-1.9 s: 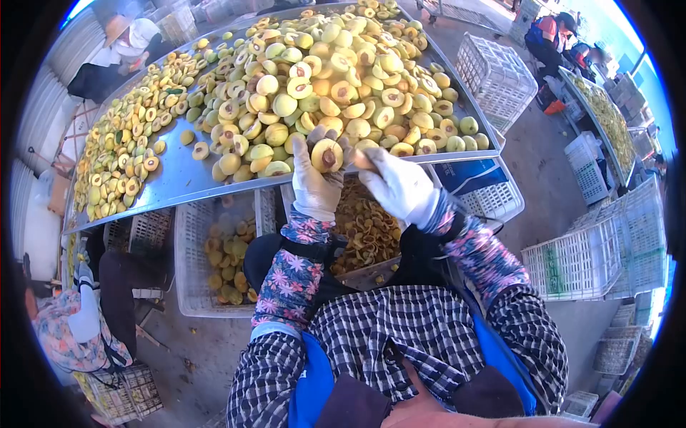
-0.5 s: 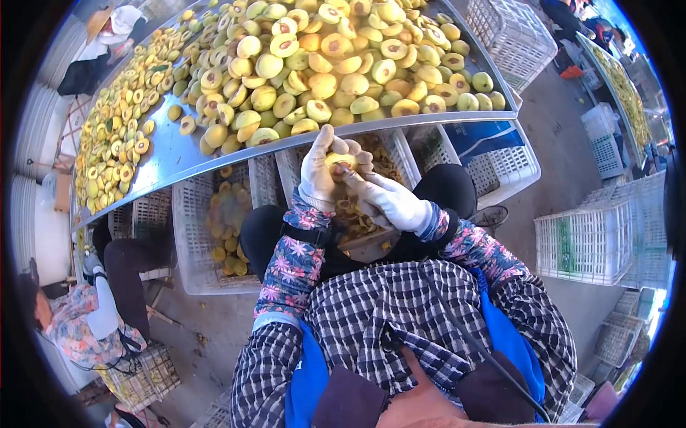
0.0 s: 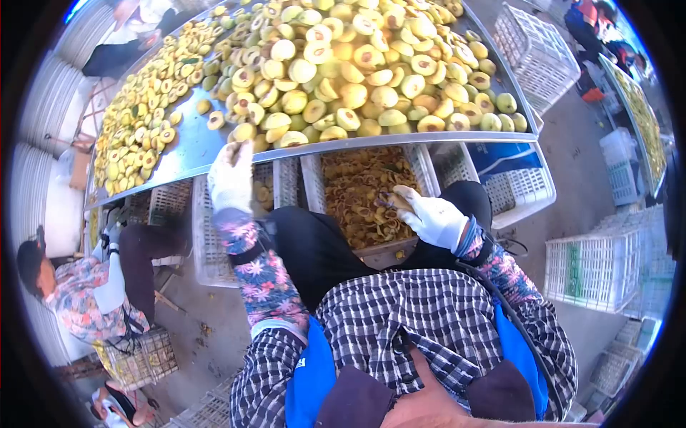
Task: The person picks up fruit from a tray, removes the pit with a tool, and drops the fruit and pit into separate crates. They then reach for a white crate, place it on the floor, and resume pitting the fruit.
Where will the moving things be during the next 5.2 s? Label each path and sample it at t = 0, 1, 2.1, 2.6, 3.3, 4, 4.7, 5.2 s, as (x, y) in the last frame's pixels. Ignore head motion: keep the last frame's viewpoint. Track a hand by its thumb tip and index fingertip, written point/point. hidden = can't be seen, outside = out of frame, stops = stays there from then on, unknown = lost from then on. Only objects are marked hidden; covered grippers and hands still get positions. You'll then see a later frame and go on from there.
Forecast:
wooden-handled pitting tool: (397, 201) (368, 155) (379, 177) (376, 183) (357, 188) (420, 133) (423, 124) (426, 129)
yellow peach half: hidden (354, 141) (369, 161) (365, 157) (344, 164) hidden hidden hidden
left hand: (251, 146)/(243, 143) (318, 123)/(350, 121) (348, 126)/(372, 146) (337, 124)/(356, 137) (302, 134)/(345, 142) (290, 140)/(284, 130) (420, 99)/(420, 117) (423, 101)/(421, 116)
right hand: (404, 213)/(400, 195) (375, 172)/(381, 148) (381, 183)/(375, 187) (386, 185)/(372, 205) (362, 200)/(362, 187) (422, 149)/(423, 138) (545, 81)/(552, 82) (535, 149)/(535, 149)

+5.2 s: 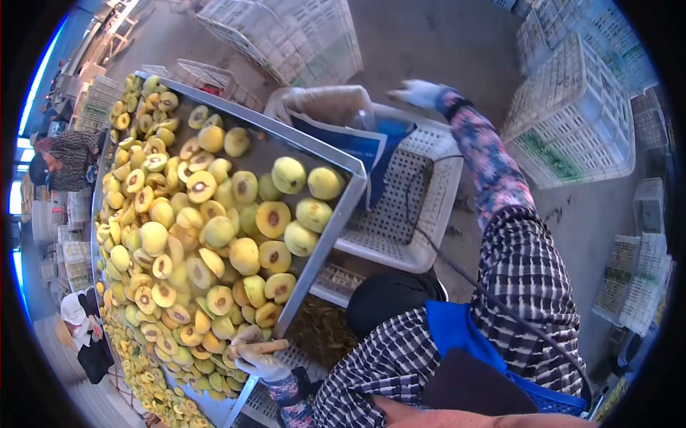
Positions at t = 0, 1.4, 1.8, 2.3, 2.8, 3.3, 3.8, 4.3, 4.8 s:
white plastic crate: (292, 37) (289, 20) outside (356, 30) (340, 39) (294, 98) stops
whole yellow-green peach: (325, 183) (325, 183) (325, 183) (325, 183) (325, 183) (325, 183) (325, 183) (292, 146) (314, 90)
whole yellow-green peach: (313, 214) (313, 214) (313, 214) (313, 214) (313, 214) (313, 214) (313, 214) (313, 214) (300, 209)
left hand: (234, 344)/(251, 330) (244, 337)/(249, 329) (240, 341)/(249, 329) (247, 338)/(253, 333) (246, 339)/(252, 334) (250, 335)/(253, 330) stops
right hand: (393, 97)/(395, 90) outside outside (321, 3)/(317, 5) (363, 89)/(356, 84) (299, 135)/(284, 120) (288, 89)/(270, 55) (305, 160)/(284, 131) (305, 226)/(288, 205)

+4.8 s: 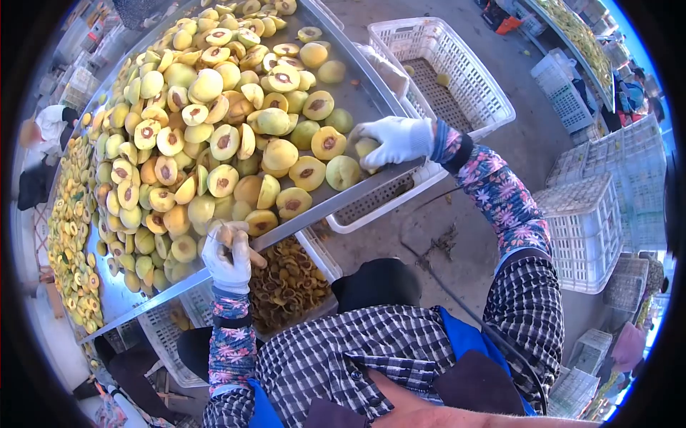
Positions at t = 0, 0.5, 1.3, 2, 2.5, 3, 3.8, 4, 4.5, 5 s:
wooden-handled pitting tool: (252, 255) (252, 254) (250, 254) (252, 248) (256, 243) (247, 240) (239, 245) (244, 261) (216, 336) (288, 243)
white plastic crate: (442, 77) (442, 77) (442, 77) (439, 74) (375, 16) (366, 6) stops
whole yellow-green peach: (368, 149) (425, 59) hidden hidden hidden hidden hidden hidden hidden hidden
whole yellow-green peach: (343, 172) (343, 172) (458, 92) hidden hidden hidden hidden hidden hidden hidden
left hand: (240, 234)/(239, 230) (241, 236)/(238, 230) (240, 238)/(236, 236) (253, 241)/(245, 231) (255, 236)/(246, 226) (251, 234)/(248, 233) (249, 239)/(246, 234) (239, 237)/(242, 240) (192, 331)/(194, 297) (189, 403)/(179, 393)
right hand: (364, 163)/(353, 142) (424, 64)/(430, 40) (469, 96)/(488, 85) (469, 129)/(470, 128) (390, 29)/(395, 34) outside (348, 8)/(356, 7) outside (229, 364)/(218, 330) (293, 279)/(288, 259)

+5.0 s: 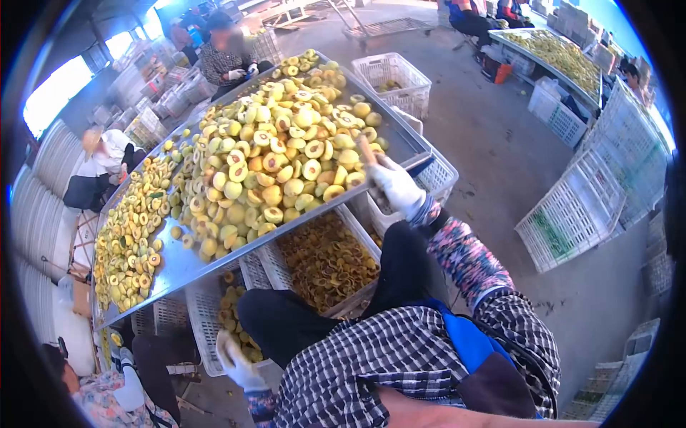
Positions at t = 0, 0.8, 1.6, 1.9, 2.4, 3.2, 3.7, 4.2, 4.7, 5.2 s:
wooden-handled pitting tool: (367, 151) (379, 58) (297, 190) (293, 212) (292, 232) (296, 240) (305, 233) (314, 220) (297, 225) (299, 253)
yellow peach half: hidden (266, 208) (282, 208) (280, 228) (274, 229) (282, 230) (292, 223) (301, 207) (293, 217) (281, 232)
left hand: (230, 344)/(223, 336) (263, 212)/(260, 201) (292, 212)/(280, 196) (257, 219)/(272, 210) (250, 220)/(264, 216) (262, 219)/(277, 221) (276, 208)/(291, 214) (291, 192)/(305, 201) (282, 199)/(293, 206) (261, 216)/(273, 218)
right hand: (368, 168)/(364, 168) (377, 60)/(375, 69) (294, 202)/(289, 196) (291, 225)/(292, 215) (298, 243)/(299, 232) (298, 245)/(303, 242) (302, 235)/(304, 244) (316, 230)/(308, 216) (299, 225)/(305, 243) (302, 257)/(308, 261)

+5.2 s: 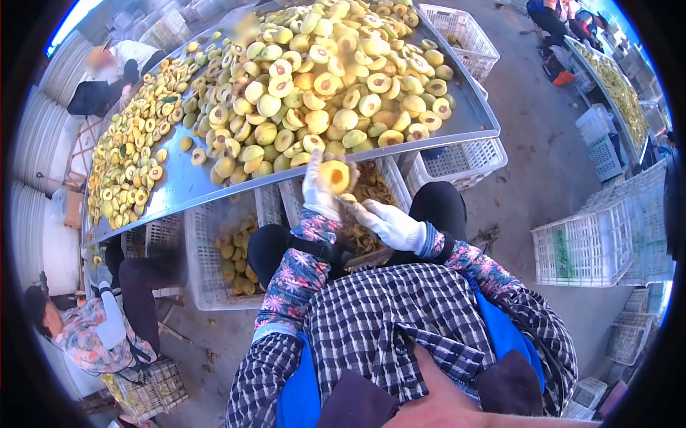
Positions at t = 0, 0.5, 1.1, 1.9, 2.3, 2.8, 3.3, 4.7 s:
wooden-handled pitting tool: (355, 209) (371, 216) (388, 194) (334, 163) (345, 180) (353, 196) (361, 196) (360, 158)
yellow peach half: hidden hidden (316, 141) (315, 149) (318, 169) (344, 179) (310, 177) hidden
left hand: (313, 151)/(328, 158) (245, 168)/(232, 161) (326, 148)/(313, 135) (281, 140)/(310, 132) (329, 155)/(326, 151) (321, 148)/(340, 163) (280, 155)/(300, 159) (345, 165)/(319, 126)
right hand: (361, 216)/(361, 220) (379, 230)/(364, 208) (389, 206)/(386, 190) (340, 182)/(342, 160) (345, 191)/(343, 187) (350, 198)/(349, 207) (366, 208)/(361, 213) (359, 174)/(365, 148)

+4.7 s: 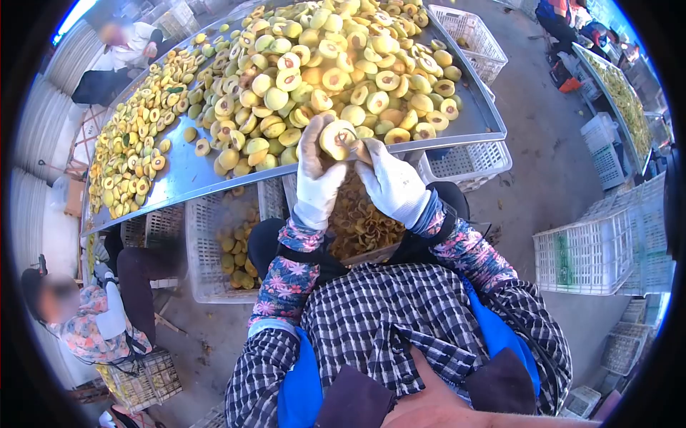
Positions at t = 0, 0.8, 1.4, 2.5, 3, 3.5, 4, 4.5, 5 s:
wooden-handled pitting tool: (361, 153) (347, 176) (350, 185) (373, 212) (358, 158) (355, 170) (350, 181) (358, 195) (369, 216)
yellow peach half: (338, 139) (336, 158) (346, 167) hidden hidden hidden hidden hidden hidden
yellow peach half: hidden hidden hidden (313, 148) (331, 142) (339, 158) (343, 160) (323, 160) hidden
left hand: (346, 160)/(321, 119) (309, 133)/(329, 143) (336, 140)/(347, 156) (315, 154)/(304, 140) (306, 130)/(325, 119) (320, 132)/(338, 139) (331, 133)/(342, 141) (306, 135)/(317, 142) (278, 138)/(268, 138)
right hand: (360, 169)/(367, 143) (348, 197)/(351, 176) (353, 196)/(352, 193) (379, 227)/(369, 206) (358, 174)/(364, 147) (357, 193)/(363, 161) (351, 191)/(344, 195) (359, 210)/(357, 202) (380, 228)/(369, 210)

